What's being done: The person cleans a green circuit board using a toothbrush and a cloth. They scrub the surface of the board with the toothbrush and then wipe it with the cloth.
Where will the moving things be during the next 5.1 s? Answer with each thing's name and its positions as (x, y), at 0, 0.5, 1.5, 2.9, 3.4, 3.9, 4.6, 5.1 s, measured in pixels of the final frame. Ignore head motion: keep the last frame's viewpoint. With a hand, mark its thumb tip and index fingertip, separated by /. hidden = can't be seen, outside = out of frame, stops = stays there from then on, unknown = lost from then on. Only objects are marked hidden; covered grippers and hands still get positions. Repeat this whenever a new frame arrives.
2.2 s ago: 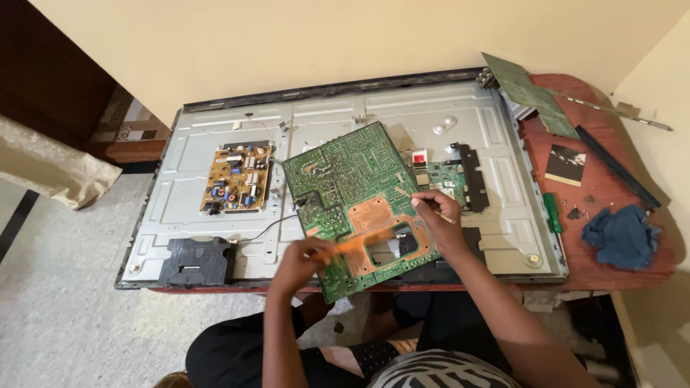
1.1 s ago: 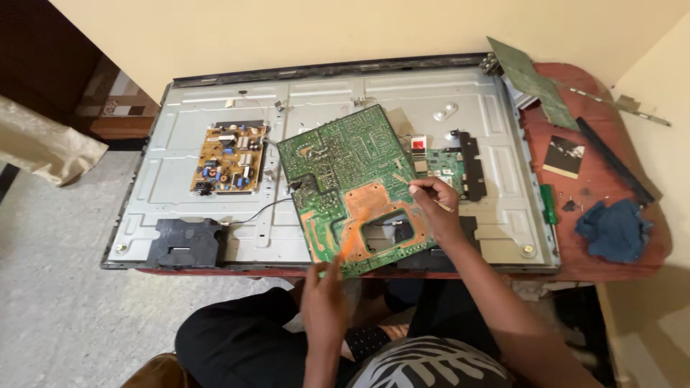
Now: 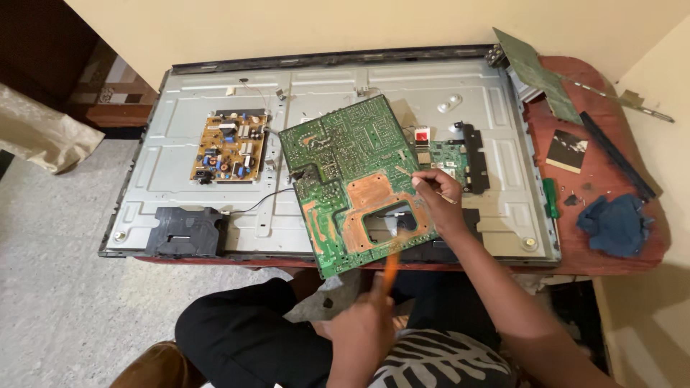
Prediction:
orange toothbrush: (390, 272) (432, 275) (444, 238) (467, 283) (470, 283) (470, 281) (463, 275) (467, 271)
thin red and black scraper tool: (434, 189) (584, 189) (506, 224) (451, 191) (446, 185) (448, 182) (439, 187) (453, 198)
left hand: (393, 311)/(389, 293) (412, 300)/(411, 274) (411, 266)/(414, 252) (423, 271)/(442, 241) (423, 273)/(442, 243) (426, 271)/(443, 242) (423, 269)/(441, 237) (424, 261)/(441, 232)
right hand: (416, 183)/(415, 178) (587, 174)/(579, 173) (492, 211)/(486, 210) (440, 205)/(450, 198) (441, 204)/(446, 196) (444, 202)/(445, 194) (442, 203)/(444, 198) (446, 207)/(452, 201)

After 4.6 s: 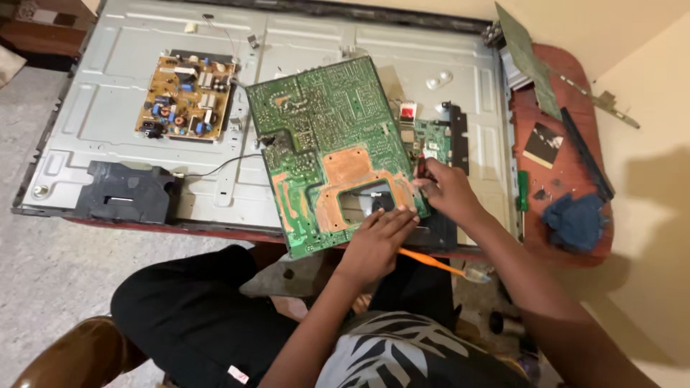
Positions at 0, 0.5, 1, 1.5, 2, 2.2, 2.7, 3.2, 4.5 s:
orange toothbrush: (434, 263) (439, 259) (442, 259) (441, 254) (442, 255) (442, 254) (443, 255) (443, 257) (447, 250)
thin red and black scraper tool: (420, 169) (434, 183) (428, 174) (435, 178) (429, 179) (438, 183) (426, 173) (439, 187) (475, 184)
left hand: (395, 253)/(417, 223) (397, 245)/(418, 217) (398, 248)/(419, 219) (398, 245)/(418, 217) (397, 247)/(417, 219) (397, 245)/(417, 217) (398, 246)/(418, 219) (397, 248)/(418, 219) (404, 241)/(420, 212)
right hand: (421, 187)/(424, 182) (425, 192)/(432, 186) (430, 188)/(432, 184) (424, 187)/(431, 185) (431, 192)/(431, 188) (434, 192)/(433, 185) (427, 189)/(427, 184) (431, 194)/(434, 190) (460, 188)/(462, 184)

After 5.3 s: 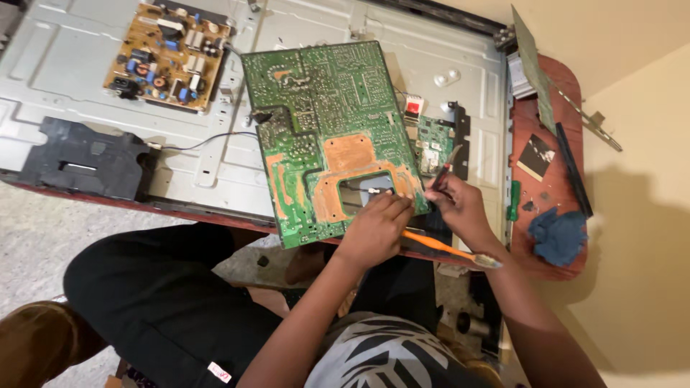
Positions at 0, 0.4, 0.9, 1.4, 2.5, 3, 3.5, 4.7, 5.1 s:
orange toothbrush: (442, 246) (443, 244) (441, 240) (439, 241) (435, 237) (435, 240) (435, 239) (402, 231) (414, 228)
large green circuit board with copper patches: (330, 141) (332, 140) (331, 137) (331, 141) (325, 139) (329, 142) (325, 146) (353, 144) (353, 144)
thin red and black scraper tool: (441, 176) (447, 162) (437, 171) (436, 164) (427, 167) (430, 186) (482, 190) (494, 220) (500, 222)
left hand: (395, 232)/(410, 208) (395, 229)/(410, 207) (393, 228)/(409, 206) (392, 232)/(410, 207) (391, 229)/(406, 208) (391, 225)/(407, 203) (389, 231)/(405, 211) (388, 277)/(386, 240) (398, 272)/(396, 235)
right hand: (427, 194)/(429, 187) (430, 181)/(431, 176) (426, 188)/(428, 182) (426, 182)/(427, 177) (428, 186)/(425, 182) (429, 187)/(426, 181) (462, 192)/(462, 192) (472, 220)/(470, 220) (476, 219)/(473, 218)

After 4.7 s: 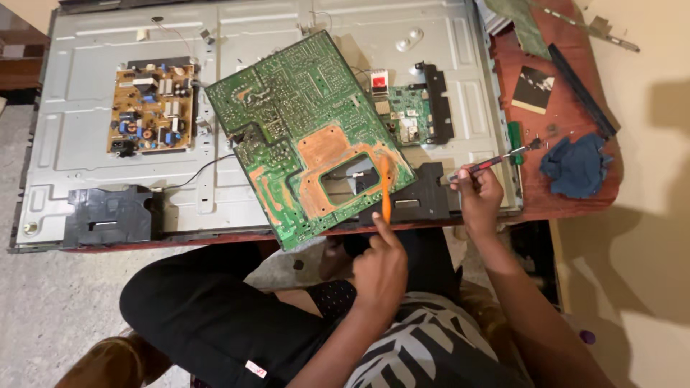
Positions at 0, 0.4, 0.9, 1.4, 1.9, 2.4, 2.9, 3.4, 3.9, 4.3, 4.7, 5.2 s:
orange toothbrush: (386, 203) (393, 197) (382, 181) (409, 206) (404, 222) (457, 218) (446, 203) (389, 175) (415, 229) (446, 263) (447, 225) (439, 219)
thin red and black scraper tool: (485, 165) (490, 166) (485, 167) (486, 165) (487, 161) (495, 160) (497, 163) (498, 162) (498, 160) (438, 132) (401, 131) (408, 139)
left hand: (385, 250)/(372, 215) (390, 243)/(376, 208) (368, 226)/(366, 188) (402, 258)/(393, 215) (397, 274)/(388, 233) (438, 265)/(435, 223) (429, 247)/(426, 206) (375, 216)/(374, 185) (401, 259)/(395, 244) (417, 248)/(402, 252) (417, 212)/(400, 180) (405, 205)/(396, 177)
right hand: (463, 172)/(462, 172) (465, 170)/(463, 170) (464, 169)/(463, 169) (464, 169)/(463, 168) (464, 166)/(463, 166) (474, 164)/(472, 162) (481, 164)/(479, 161) (481, 163)/(480, 161) (479, 163)/(479, 158) (426, 156)/(425, 144) (401, 148)/(400, 142) (405, 151)/(404, 149)

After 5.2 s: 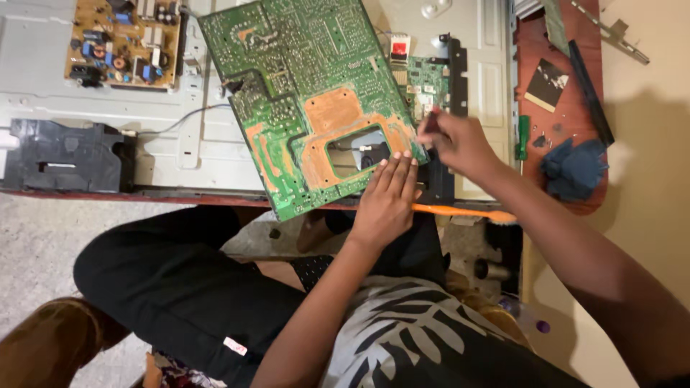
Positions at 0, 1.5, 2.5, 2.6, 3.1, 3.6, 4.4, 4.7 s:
orange toothbrush: (453, 211) (455, 209) (453, 205) (452, 200) (379, 132) (381, 145) (408, 138) (405, 162)
large green circuit board with copper patches: (312, 101) (311, 101) (307, 102) (304, 106) (326, 102) stops
thin red and black scraper tool: (430, 121) (427, 121) (436, 101) (471, 109) (547, 222) (546, 218) (568, 225) (570, 226)
left hand: (418, 191)/(412, 160) (415, 188)/(410, 159) (411, 187)/(409, 161) (413, 185)/(409, 165) (374, 169)/(360, 156) (366, 191)/(361, 159) (409, 203)/(394, 163) (400, 220)/(388, 180)
right hand: (424, 134)/(424, 131) (424, 126)/(421, 122) (423, 111)/(425, 114) (452, 119)/(454, 120) (531, 221)/(532, 215) (527, 220)/(528, 213) (543, 226)/(544, 220) (546, 226)/(547, 220)

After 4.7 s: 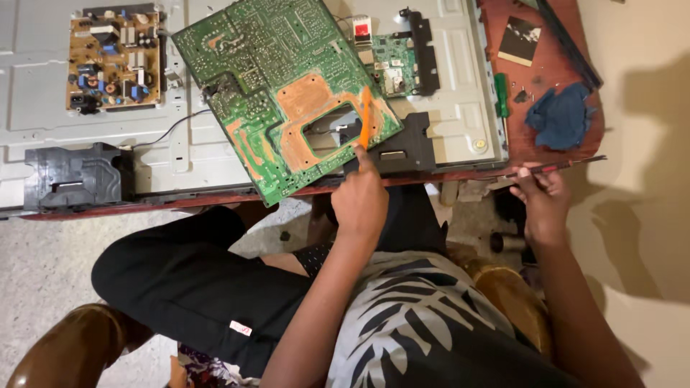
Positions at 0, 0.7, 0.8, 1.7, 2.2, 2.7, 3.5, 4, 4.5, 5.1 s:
orange toothbrush: (365, 127) (431, 143) (377, 127) (413, 154) (375, 135) (341, 137) (327, 101) (340, 116) (353, 153) (345, 176)
thin red and black scraper tool: (549, 169) (564, 167) (564, 162) (554, 165) (541, 164) (533, 164) (533, 167) (530, 164) (484, 166) (480, 195)
left hand: (370, 184)/(352, 147) (409, 199)/(403, 161) (384, 196)/(367, 159) (398, 201)/(388, 169) (373, 186)/(349, 156) (333, 172)/(325, 144) (305, 128)/(307, 115) (315, 137)/(315, 128) (337, 173)/(351, 198) (365, 196)/(368, 222)
right hand: (524, 174)/(526, 169) (535, 166)/(540, 162) (535, 167)/(539, 164) (531, 168)/(534, 163) (519, 166)/(520, 162) (510, 168)/(512, 164) (512, 169)/(512, 164) (509, 168)/(510, 164) (474, 167)/(476, 160) (465, 205)/(474, 188)

